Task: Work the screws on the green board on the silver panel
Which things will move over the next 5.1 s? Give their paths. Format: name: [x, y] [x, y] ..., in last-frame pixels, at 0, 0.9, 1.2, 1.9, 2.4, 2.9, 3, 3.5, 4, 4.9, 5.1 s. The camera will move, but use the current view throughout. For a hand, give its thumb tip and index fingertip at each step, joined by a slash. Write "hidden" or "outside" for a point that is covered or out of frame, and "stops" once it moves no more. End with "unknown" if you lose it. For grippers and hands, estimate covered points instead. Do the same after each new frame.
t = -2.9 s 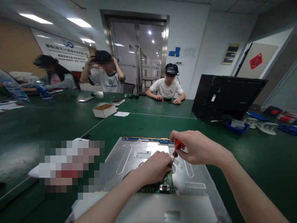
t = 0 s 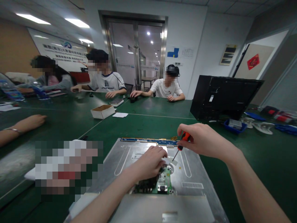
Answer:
orange and black screwdriver: [181, 145] [194, 140] [195, 141] [193, 158] [191, 156] [184, 168] [183, 169] [180, 169] [178, 173] [179, 173] [179, 175]
left hand: [162, 162]/[166, 160] [160, 162]/[161, 165] [168, 187]/[171, 192] [168, 192]/[170, 195] [167, 195]/[171, 197] [167, 195]/[171, 195] [167, 195]/[173, 194] [168, 194]/[175, 190] stops
right hand: [180, 143]/[181, 139] [192, 137]/[192, 132] [193, 138]/[193, 131] [190, 156]/[187, 148] [188, 155]/[186, 148] [184, 171]/[178, 162] [182, 173]/[177, 164] [178, 174]/[175, 168] [175, 177]/[176, 174] [177, 179]/[177, 173] [181, 180]/[177, 177]

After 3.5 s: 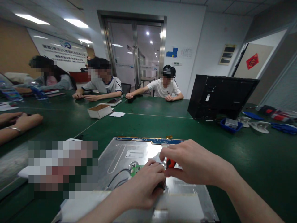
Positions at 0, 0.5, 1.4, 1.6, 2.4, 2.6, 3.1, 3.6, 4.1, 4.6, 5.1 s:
orange and black screwdriver: [169, 167] [167, 171] [168, 171] [167, 173] [169, 171] [168, 175] stops
right hand: [167, 172]/[165, 166] [164, 174]/[165, 171] [166, 177]/[166, 171] [170, 177]/[165, 174] [169, 173]/[165, 169] [172, 179]/[166, 173] [172, 179]/[167, 172] [171, 177]/[166, 172] [169, 178]/[165, 174] [169, 180]/[163, 173] [170, 178]/[164, 171]

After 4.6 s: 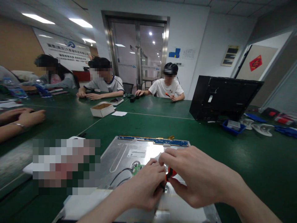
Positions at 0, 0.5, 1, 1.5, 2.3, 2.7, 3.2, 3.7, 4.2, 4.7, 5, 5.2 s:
orange and black screwdriver: [169, 175] [171, 174] [171, 174] [171, 173] [172, 169] [171, 168] [172, 167] [172, 170] [171, 173] [172, 174] [173, 169] [171, 173]
right hand: [172, 180]/[166, 173] [173, 179]/[167, 171] [173, 179]/[166, 170] [173, 178]/[168, 170] [169, 172]/[166, 164] [171, 171]/[164, 162] [170, 172]/[169, 165] [172, 175]/[164, 163] [172, 178]/[168, 171] [174, 177]/[168, 170] [172, 171]/[168, 165] [174, 179]/[168, 172]

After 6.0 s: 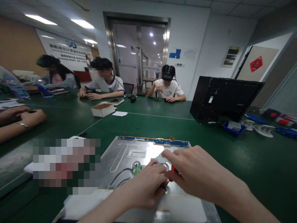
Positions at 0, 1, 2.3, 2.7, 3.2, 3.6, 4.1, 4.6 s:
right hand: [169, 172]/[167, 166] [172, 174]/[166, 167] [171, 177]/[167, 169] [171, 173]/[166, 167] [169, 172]/[168, 168] [174, 177]/[166, 172] [168, 167]/[170, 164] [173, 179]/[166, 175]

